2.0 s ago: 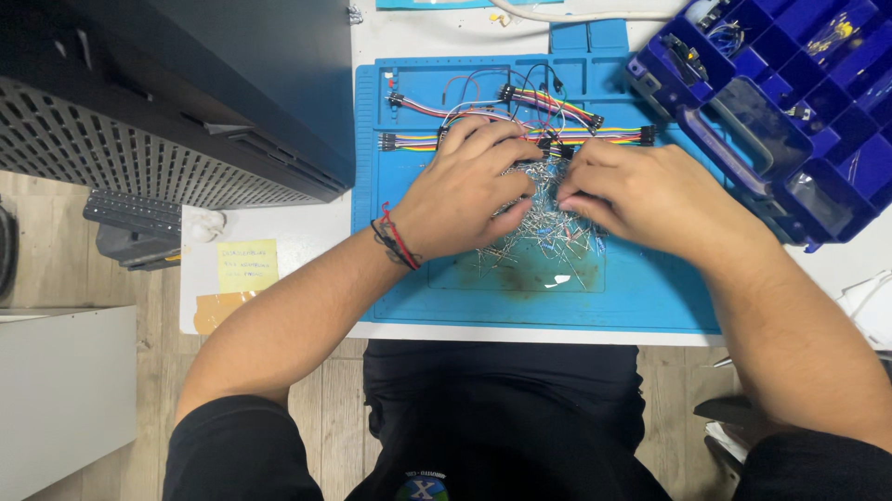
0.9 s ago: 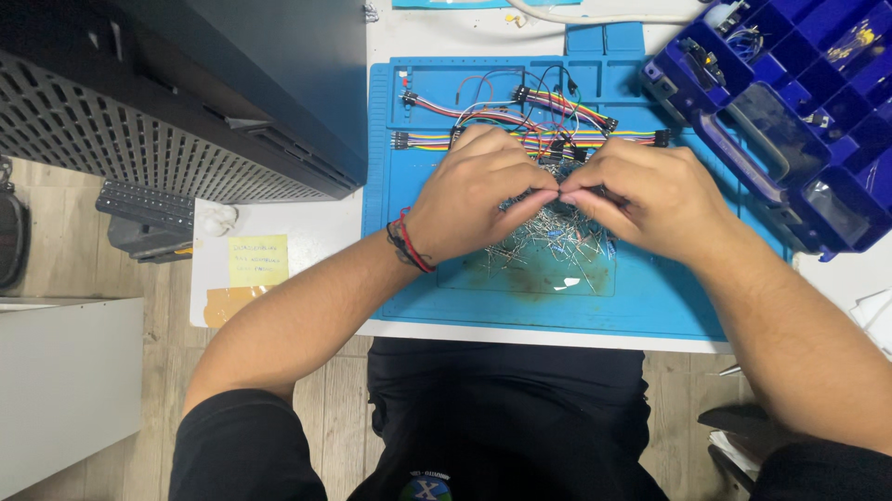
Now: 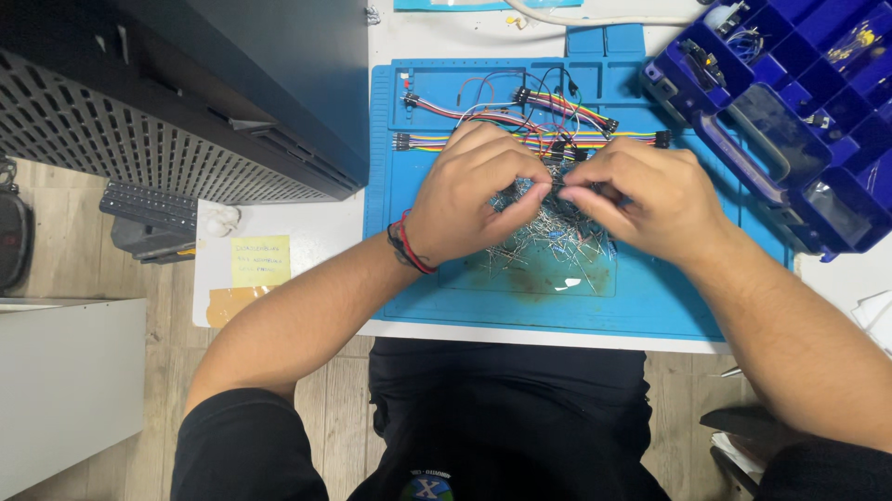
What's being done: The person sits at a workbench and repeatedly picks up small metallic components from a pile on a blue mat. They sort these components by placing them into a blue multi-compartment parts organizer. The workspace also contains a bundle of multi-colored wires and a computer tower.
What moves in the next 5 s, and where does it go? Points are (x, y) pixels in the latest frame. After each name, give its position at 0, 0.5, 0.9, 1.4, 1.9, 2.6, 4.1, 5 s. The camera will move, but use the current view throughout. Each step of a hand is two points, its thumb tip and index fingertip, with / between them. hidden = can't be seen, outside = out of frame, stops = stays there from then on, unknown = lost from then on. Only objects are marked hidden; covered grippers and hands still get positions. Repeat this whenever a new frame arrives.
right hand: (562, 182)/(570, 183) (568, 186)/(569, 187) (568, 185)/(567, 183) (572, 184)/(570, 184) (577, 172)/(575, 176) (881, 49)/(884, 34) (567, 190)/(571, 193) (569, 186)/(572, 187)

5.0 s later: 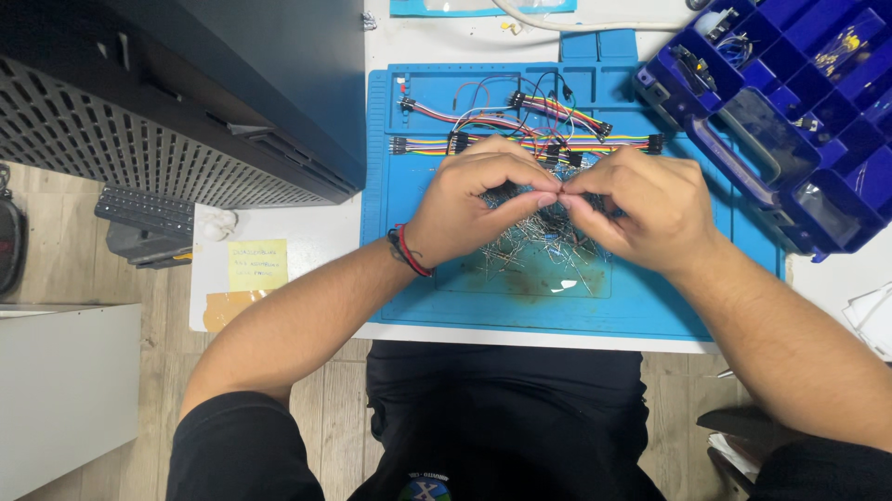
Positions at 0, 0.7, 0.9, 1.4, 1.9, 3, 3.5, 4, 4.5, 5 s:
left hand: (553, 194)/(555, 189) (554, 201)/(549, 191) (556, 202)/(546, 204) (553, 204)/(558, 208) (552, 202)/(556, 196) (545, 187)/(547, 187) (548, 188)/(551, 184) (542, 176)/(542, 141) (539, 176)/(544, 155) (535, 193)/(545, 175)
right hand: (565, 189)/(568, 190) (567, 195)/(570, 194) (566, 199)/(572, 196) (568, 199)/(572, 195) (569, 194)/(570, 190) (567, 186)/(568, 187) (572, 186)/(572, 188) (868, 32)/(854, 34) outside unknown

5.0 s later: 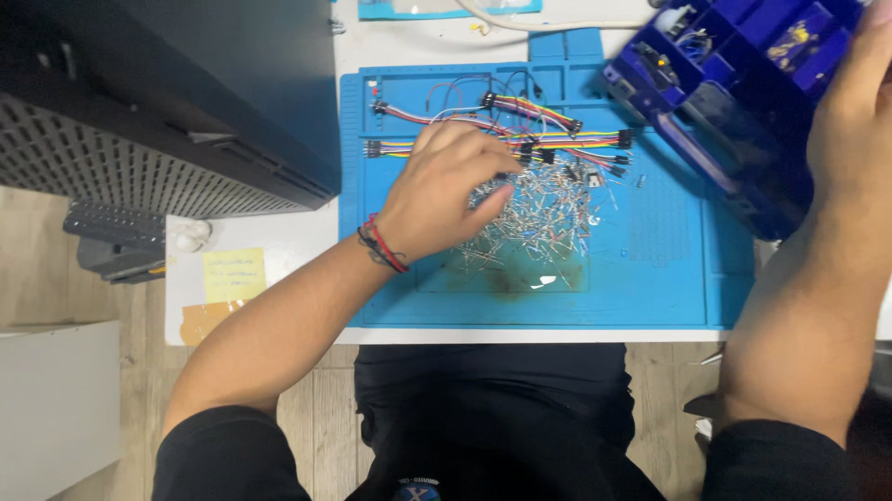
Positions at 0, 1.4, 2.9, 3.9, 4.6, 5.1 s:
left hand: (509, 191)/(517, 173) (521, 194)/(520, 181) (520, 198)/(521, 201) (522, 191)/(521, 197) (523, 196)/(526, 191) (520, 189)/(523, 187)

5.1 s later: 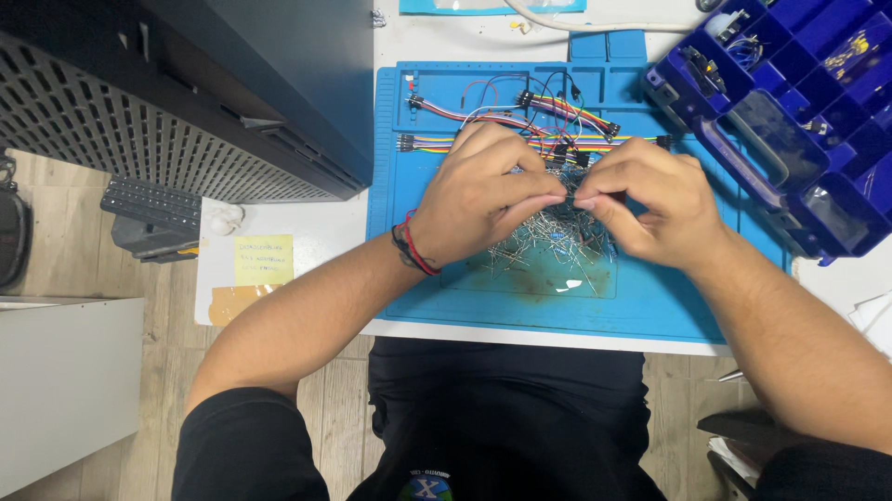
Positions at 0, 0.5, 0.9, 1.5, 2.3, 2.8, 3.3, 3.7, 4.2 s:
left hand: (557, 191)/(560, 190) (559, 190)/(564, 185) (562, 196)/(567, 188) (568, 207)/(573, 200) (565, 204)/(574, 188) (561, 205)/(568, 203) (559, 201)/(564, 198) (557, 198)/(558, 198) (552, 191)/(554, 194)

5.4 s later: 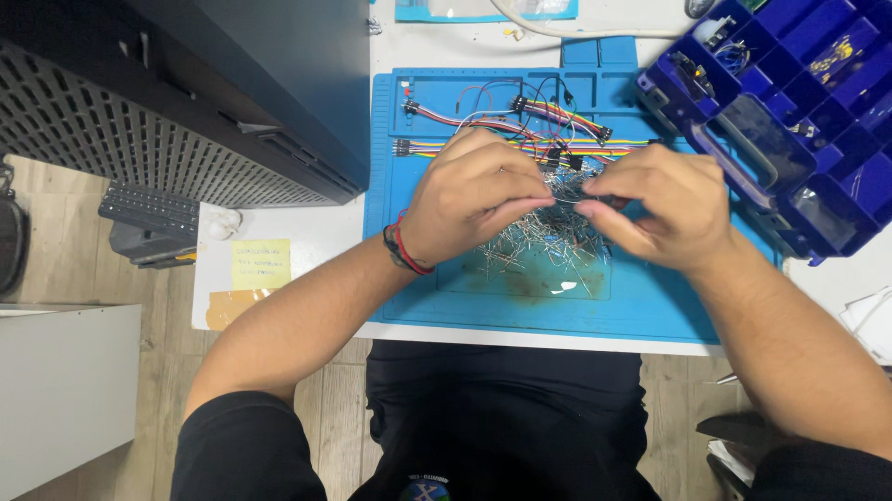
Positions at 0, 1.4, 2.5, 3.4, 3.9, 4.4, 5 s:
small resistor with thin wire leads: (566, 202) (550, 192) hidden hidden hidden hidden hidden
left hand: (547, 197)/(546, 194) (550, 203)/(549, 186) (551, 208)/(551, 186) (551, 205)/(549, 188) (512, 213)/(543, 191) (529, 201)/(526, 200) (545, 198)/(540, 192)
right hand: (577, 201)/(592, 191) (547, 216)/(561, 163) (836, 66)/outside outside (632, 194)/(681, 169) (567, 212)/(594, 201) (554, 203)/(558, 197)

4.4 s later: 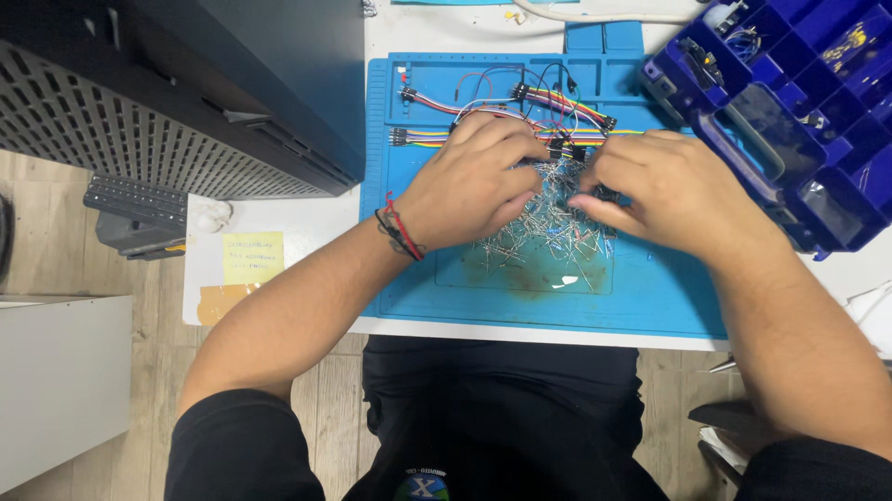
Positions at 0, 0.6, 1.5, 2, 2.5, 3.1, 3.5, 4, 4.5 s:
small dark component with metal leads: hidden (555, 193) (567, 189) (565, 191) (559, 176) (562, 179) stops
left hand: (531, 193)/(529, 191) (550, 190)/(545, 184) (554, 197)/(567, 187) (554, 192)/(563, 183) (546, 174)/(548, 178) (546, 175)/(547, 178) (551, 175)/(553, 178) stops
right hand: (570, 204)/(598, 193) (559, 195)/(563, 189) (572, 193)/(574, 180) (574, 187)/(573, 184) (565, 179)/(569, 180) (561, 181)/(568, 177) (568, 175)/(568, 179) (571, 178)/(581, 158) (572, 177)/(577, 174)

